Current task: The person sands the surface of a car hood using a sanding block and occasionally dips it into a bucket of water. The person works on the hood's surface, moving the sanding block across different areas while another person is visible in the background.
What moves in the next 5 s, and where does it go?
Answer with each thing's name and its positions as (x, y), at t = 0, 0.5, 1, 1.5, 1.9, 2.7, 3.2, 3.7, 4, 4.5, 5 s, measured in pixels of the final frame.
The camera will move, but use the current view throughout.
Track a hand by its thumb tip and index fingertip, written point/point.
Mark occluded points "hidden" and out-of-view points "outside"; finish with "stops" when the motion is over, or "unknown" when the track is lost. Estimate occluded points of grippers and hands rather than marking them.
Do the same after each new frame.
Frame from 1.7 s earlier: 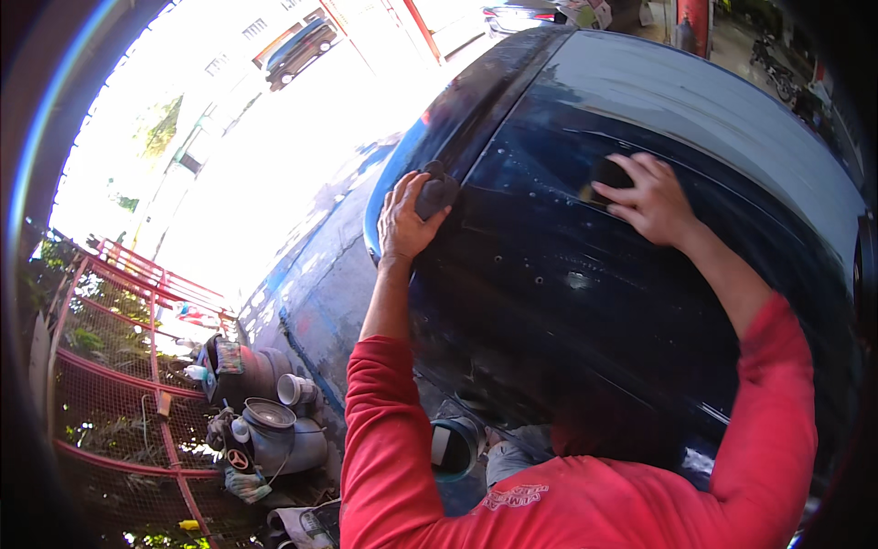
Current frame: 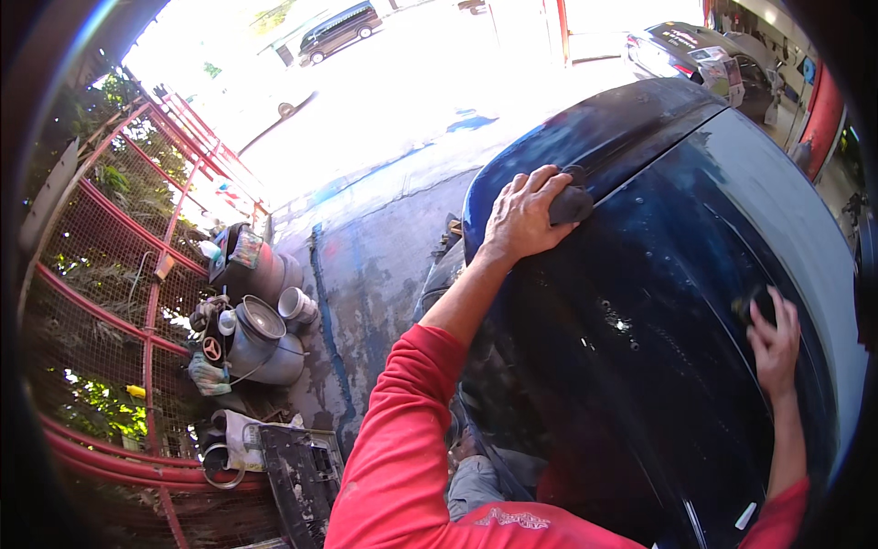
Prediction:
dark gray rag: (569, 202) (569, 194) (568, 195) (571, 196) (570, 197) (567, 196) (568, 196) (567, 197) (567, 194) (558, 195) (552, 190)
black sanding block: (759, 307) (744, 290) (701, 179) (749, 278) (702, 210) (730, 281) (633, 161) (705, 232) (677, 210) (723, 256) (814, 411)
left hand: (571, 225)/(568, 176) (571, 219)/(569, 172) (570, 219)/(567, 173) (571, 221)/(566, 174) (571, 217)/(566, 172) (566, 215)/(567, 170) (566, 217)/(566, 171) (564, 215)/(565, 171) (564, 214)/(566, 169) (553, 211)/(557, 169) (547, 205)/(554, 167)
right hand: (756, 328)/(754, 299) (744, 319)/(742, 293) (703, 204)/(697, 180) (751, 291)/(746, 266) (704, 244)/(696, 215) (720, 307)/(715, 280) (631, 192)/(626, 173) (702, 260)/(694, 235) (673, 237)/(679, 197) (711, 282)/(725, 239) (799, 417)/(822, 386)

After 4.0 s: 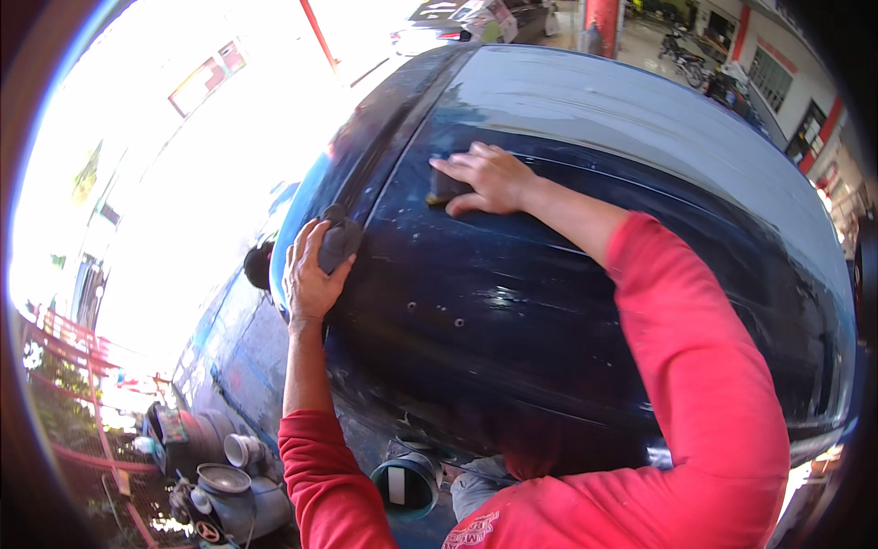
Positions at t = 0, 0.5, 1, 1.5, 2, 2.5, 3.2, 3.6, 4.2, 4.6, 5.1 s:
dark gray rag: (339, 240) (336, 244) (329, 243) (333, 245) (335, 244) (334, 243) (320, 245) (331, 245) (338, 239) (342, 239) (335, 208)
black sanding block: (447, 181) (515, 188) (722, 236) (437, 160) (660, 208) (617, 195) (497, 189) (642, 233) (711, 259) (409, 186) (791, 296)
left hand: (347, 258)/(324, 220) (341, 260)/(321, 224) (334, 257)/(318, 223) (338, 262)/(319, 225) (339, 260)/(321, 224) (337, 258)/(313, 220) (318, 248)/(307, 223) (328, 249)/(315, 220) (342, 242)/(322, 218) (347, 245)/(323, 218) (358, 208)/(327, 195)
right hand: (456, 207)/(444, 167) (518, 218)/(510, 171) (709, 254)/(713, 212) (441, 179)/(454, 153) (652, 232)/(653, 190) (614, 222)/(617, 179) (503, 211)/(497, 168) (644, 261)/(643, 217) (702, 282)/(694, 253) (419, 212)/(407, 192) (806, 280)/(803, 262)

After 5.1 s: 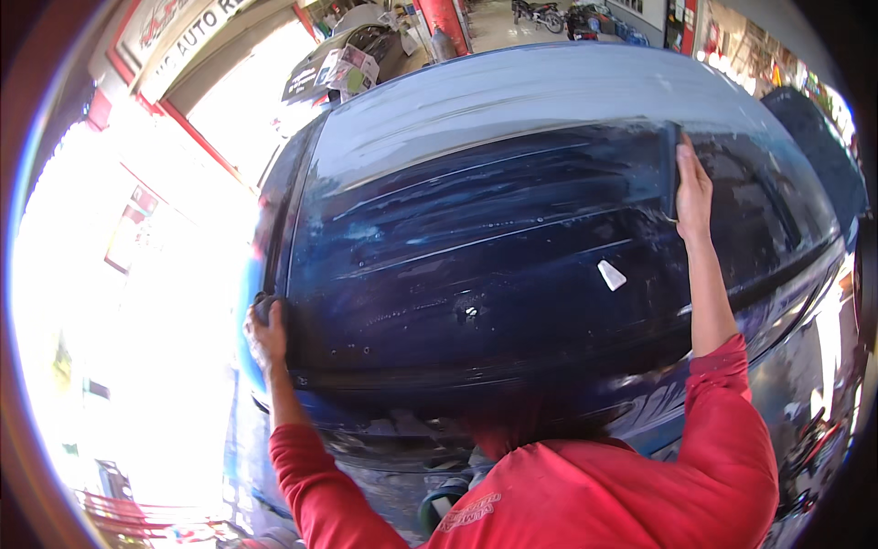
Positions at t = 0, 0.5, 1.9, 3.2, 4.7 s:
dark gray rag: (266, 307) (649, 185) (649, 174) (617, 256) (539, 287)
black sanding block: (674, 172) (679, 173) (701, 195) (701, 305) (699, 264)
left hand: (280, 300)/(257, 300) (648, 198)/(635, 160) (655, 187)/(630, 150) (616, 271)/(588, 235) (539, 297)/(520, 274)
right hand: (678, 148)/(672, 134) (694, 161)/(691, 144) (721, 169)/(706, 169) (737, 281)/(729, 273) (734, 254)/(718, 263)

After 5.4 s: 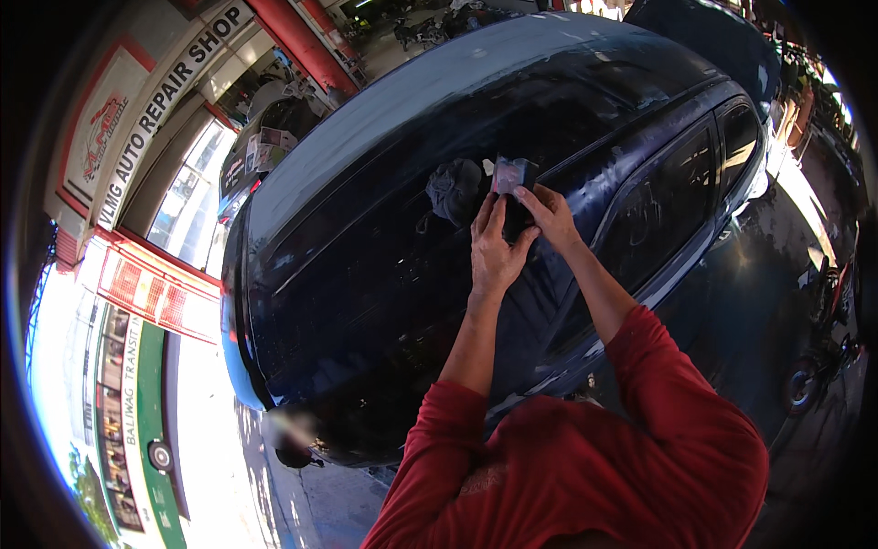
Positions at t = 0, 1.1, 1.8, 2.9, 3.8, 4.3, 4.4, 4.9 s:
black sanding block: (528, 192) (516, 151) stops
yellow-backed sandpaper sheet: (513, 184) (426, 246) (438, 305) (437, 326) (574, 244) (537, 264) (529, 270) (520, 318)
yellow-backed sandpaper sheet: hidden (465, 224) (488, 295) (542, 122) (517, 97) stops
left hand: (530, 226)/(501, 195) (418, 267)/(429, 261) (396, 294)/(380, 276) (384, 302)/(397, 314) (538, 227)/(539, 220) (524, 262)/(518, 265) (513, 267)/(509, 270) (484, 326)/(490, 316)
right hand: (525, 187)/(525, 203) (520, 158)/(542, 125) (439, 283)/(449, 276) (551, 88)/(548, 98) (599, 236)/(589, 227) (561, 259)/(548, 260) (552, 261)/(542, 264) (534, 291)/(515, 292)

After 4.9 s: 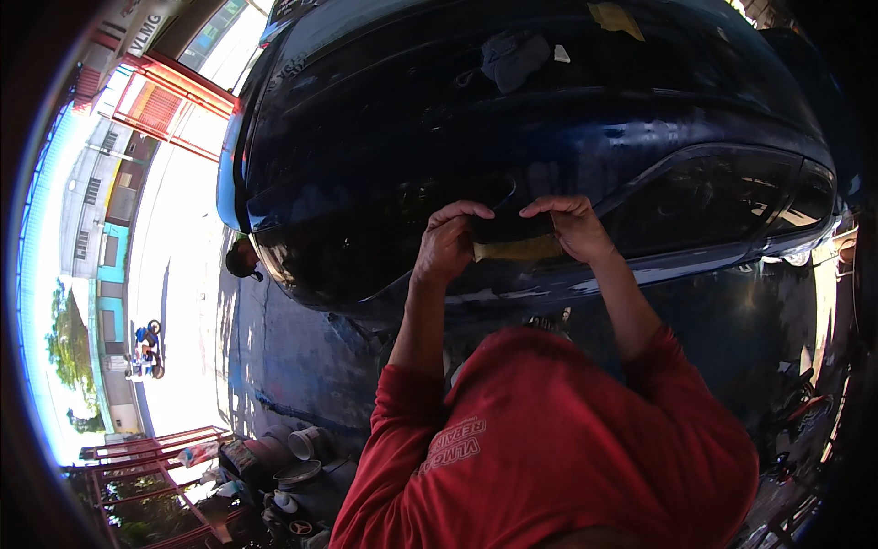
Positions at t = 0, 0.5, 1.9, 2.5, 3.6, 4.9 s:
dark gray rag: (514, 59) (514, 59) (533, 7) hidden (429, 99) (431, 98)
yellow-backed sandpaper sheet: (516, 239) (474, 215) (416, 367) (441, 363) (336, 193) (253, 222)
left hand: (475, 229)/(486, 222) (444, 219)/(445, 208) (415, 366)/(415, 364) (441, 359)/(442, 358) (360, 176)/(344, 162) (279, 183)/(254, 202)
right hand: (544, 217)/(524, 209) (505, 225)/(486, 213) (505, 27)/outside unknown

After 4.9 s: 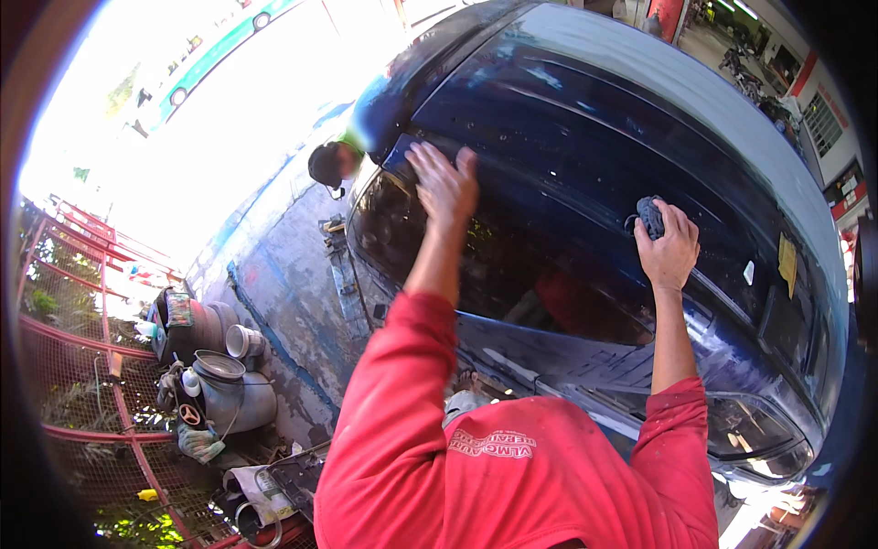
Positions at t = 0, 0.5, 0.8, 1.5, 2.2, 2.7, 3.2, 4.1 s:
dark gray rag: (650, 217) (653, 216) (656, 216) (654, 216) (658, 226) (681, 235) (691, 243) (684, 241)
yellow-backed sandpaper sheet: (416, 165) (408, 189) (408, 198) (472, 217) (483, 182) (485, 143) (443, 138) (447, 122)
left hand: (475, 157)/(429, 146) (460, 161)/(419, 160) (458, 171)/(415, 165) (527, 216)/(479, 186) (509, 215)/(513, 185) (540, 170)/(544, 155) (491, 154)/(488, 138) (486, 147)/(484, 130)
right hand: (644, 223)/(658, 202) (647, 220)/(660, 198) (649, 218)/(663, 198) (645, 220)/(661, 199) (648, 231)/(662, 216) (672, 238)/(686, 226) (685, 247)/(702, 235) (676, 246)/(693, 233)

